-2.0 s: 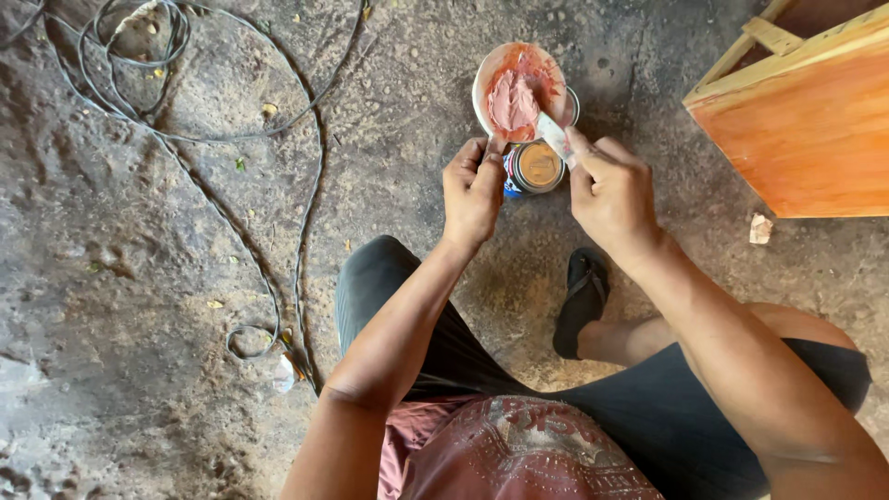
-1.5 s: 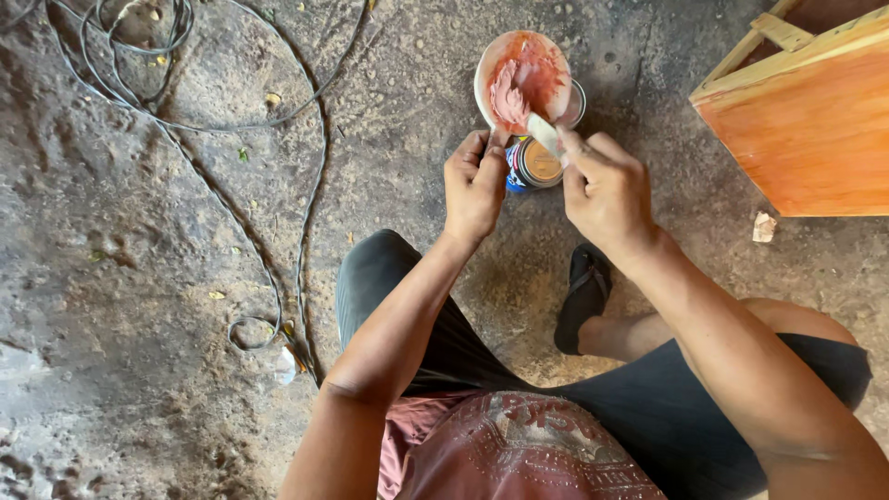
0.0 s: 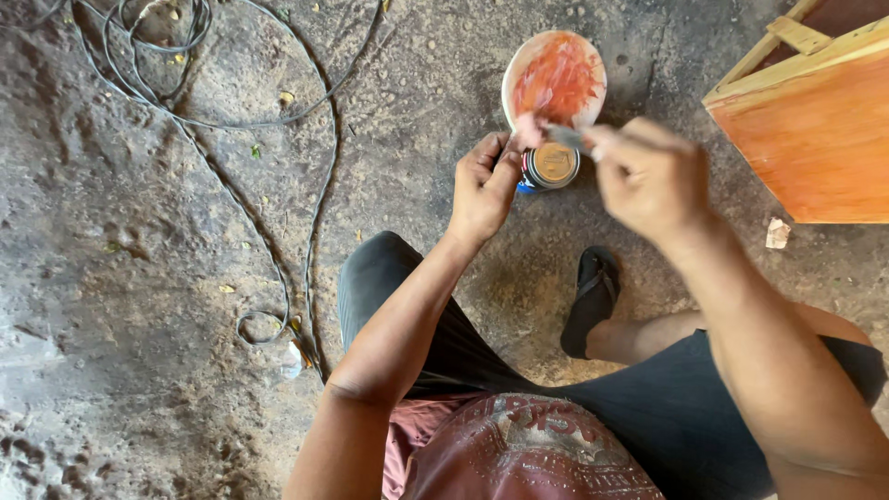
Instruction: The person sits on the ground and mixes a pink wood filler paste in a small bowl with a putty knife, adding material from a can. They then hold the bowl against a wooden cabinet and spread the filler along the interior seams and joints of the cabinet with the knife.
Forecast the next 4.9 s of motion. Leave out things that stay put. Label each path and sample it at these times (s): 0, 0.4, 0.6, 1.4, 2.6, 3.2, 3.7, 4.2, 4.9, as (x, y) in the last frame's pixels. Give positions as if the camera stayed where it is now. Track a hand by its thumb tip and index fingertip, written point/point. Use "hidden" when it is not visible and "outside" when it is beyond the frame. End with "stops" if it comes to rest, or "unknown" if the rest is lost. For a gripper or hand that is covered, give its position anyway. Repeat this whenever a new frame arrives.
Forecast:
round paddle-shaped dish with pink filler: (554, 85) (553, 85) (537, 84) (536, 82) (555, 100) (559, 101) (570, 100) (568, 101) (539, 68)
putty knife: (565, 136) (599, 91) (563, 121) (587, 96) (577, 128) (586, 125) (608, 99) (608, 99) (600, 69)
left hand: (520, 155)/(529, 157) (514, 152)/(523, 154) (507, 148)/(514, 154) (499, 145)/(507, 148) (525, 143)/(533, 156) (529, 142)/(537, 156) (527, 148)/(539, 158) (526, 148)/(539, 156) (518, 125)/(529, 130)
right hand: (604, 131)/(589, 116) (612, 127)/(597, 107) (610, 126)/(596, 109) (601, 135)/(581, 117) (622, 146)/(604, 127) (628, 138)/(609, 129) (639, 134)/(622, 115) (641, 130)/(630, 108) (640, 106)/(611, 66)

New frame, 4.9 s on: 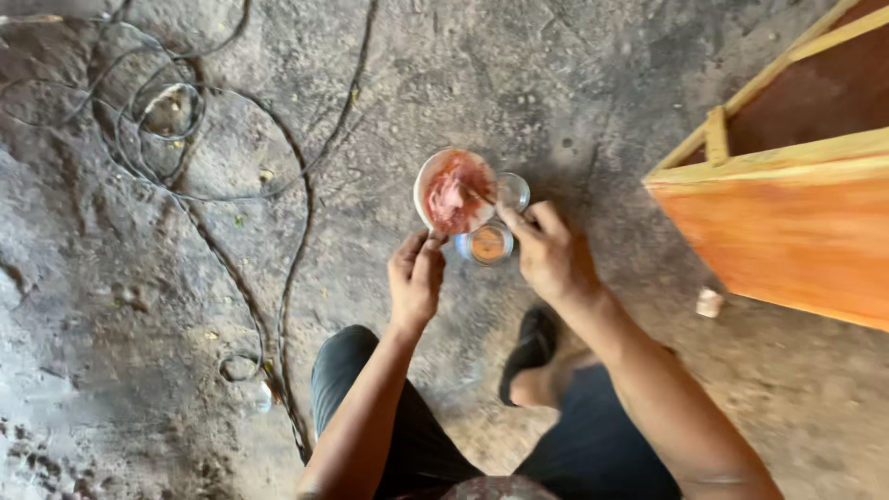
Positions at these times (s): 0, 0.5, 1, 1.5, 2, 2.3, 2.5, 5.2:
round paddle-shaped dish with pink filler: (456, 192) outside outside outside outside outside outside outside
putty knife: (496, 206) (760, 45) outside outside outside outside outside outside
left hand: (436, 239)/(448, 239) (486, 85)/(508, 87) outside outside outside outside outside outside
right hand: (530, 235)/(502, 207) (753, 99)/(778, 35) outside outside outside outside outside outside

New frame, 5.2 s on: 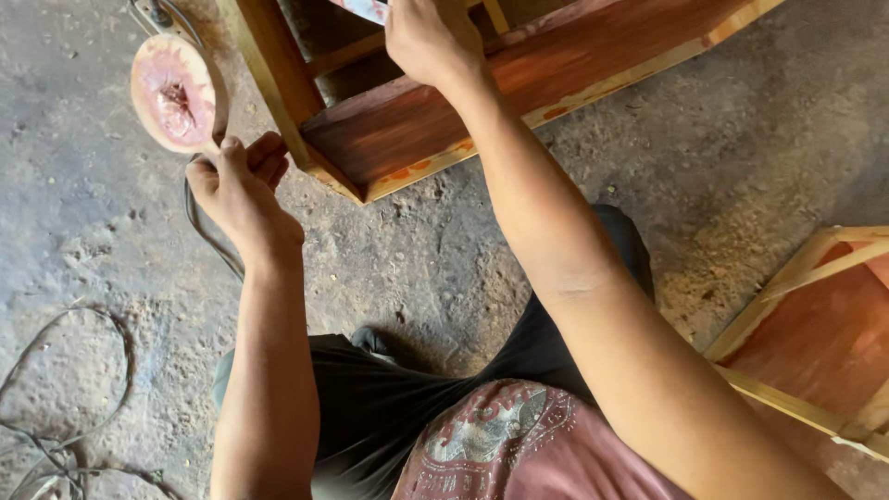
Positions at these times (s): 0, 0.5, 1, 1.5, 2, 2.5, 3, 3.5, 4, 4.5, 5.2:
round paddle-shaped dish with pink filler: (176, 94) (172, 98) (178, 94) (175, 101) (147, 100) (177, 92) (192, 88) (182, 86) (206, 87) (190, 86) (194, 83)
putty knife: (364, 7) (369, 11) outside (392, 144) (341, 119) outside outside stops
left hand: (226, 141)/(226, 143) (225, 143)/(230, 145) (227, 142)/(234, 154) (226, 146)/(233, 156) (206, 141)/(212, 150) (230, 137)/(233, 144) (239, 132)/(241, 137) (231, 134)/(240, 140) (243, 120)/(242, 119) (251, 119)/(255, 120) (252, 118)/(257, 122)
right hand: outside outside (459, 0)/outside (394, 167)/(390, 162) (343, 156)/(332, 141) outside outside outside outside outside outside

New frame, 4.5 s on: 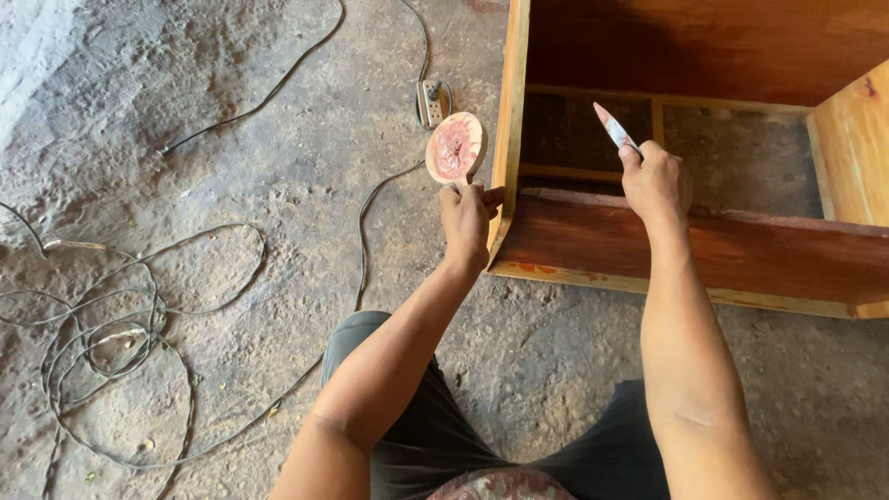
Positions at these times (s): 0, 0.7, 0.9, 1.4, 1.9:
putty knife: (615, 131) (618, 131) (617, 132) (620, 138) (562, 225)
right hand: (624, 146)/(638, 162) (627, 147)/(639, 169) (626, 148)/(638, 169) (627, 156)/(638, 169) (526, 243)/(528, 223)

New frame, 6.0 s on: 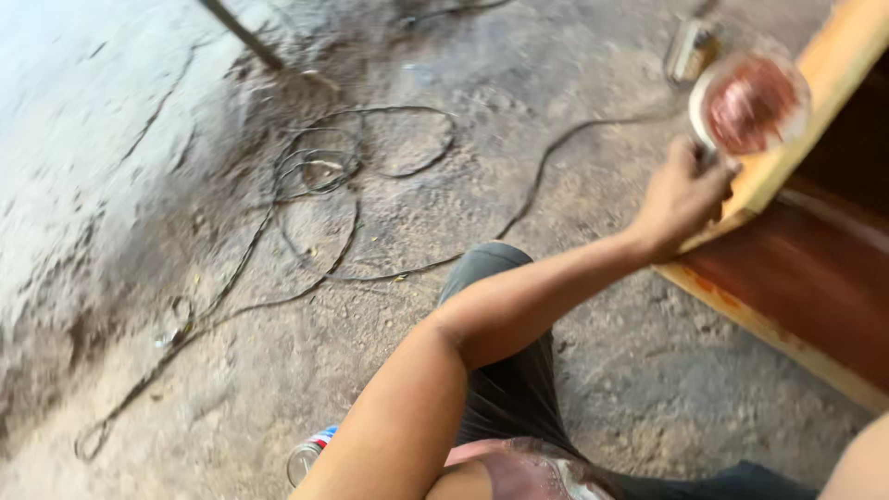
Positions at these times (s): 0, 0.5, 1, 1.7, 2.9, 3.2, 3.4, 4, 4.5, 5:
round paddle-shaped dish with pink filler: (750, 104) (748, 137) (770, 149) (767, 122) (734, 83) (739, 84) (750, 89) (752, 98) (746, 113) (752, 114)
left hand: (734, 159)/(709, 153) (727, 185)/(699, 184) (737, 194)/(716, 183) (732, 182)/(713, 176) (716, 140)/(702, 141) (722, 138)/(707, 142) (732, 140)/(715, 143) (739, 141)/(721, 146) (739, 147)/(723, 152) (742, 148)/(726, 153)

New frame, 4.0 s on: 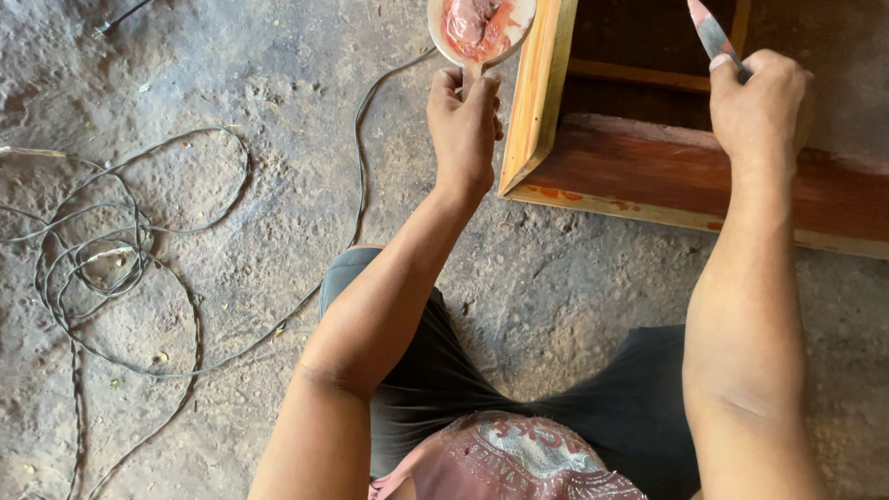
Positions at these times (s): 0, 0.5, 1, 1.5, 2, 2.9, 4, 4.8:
round paddle-shaped dish with pink filler: (481, 22) (482, 41) (487, 40) (489, 42) (489, 31) (503, 17) (614, 19) outside
putty knife: (713, 33) (716, 49) (716, 51) (722, 54) (713, 44) (711, 31) (860, 26) outside
left hand: (490, 72)/(478, 81) (492, 79)/(482, 87) (495, 80)/(485, 88) (497, 79)/(487, 87) (496, 84)/(484, 92) (509, 93)/(493, 87) (591, 119)/(587, 129) (636, 29)/(607, 39)
right hand: (723, 65)/(733, 89) (719, 59)/(729, 88) (718, 57)/(725, 80) (719, 53)/(723, 70) (721, 61)/(729, 81) (722, 51)/(732, 76) (837, 82)/(835, 82) (882, 283)/(878, 287)

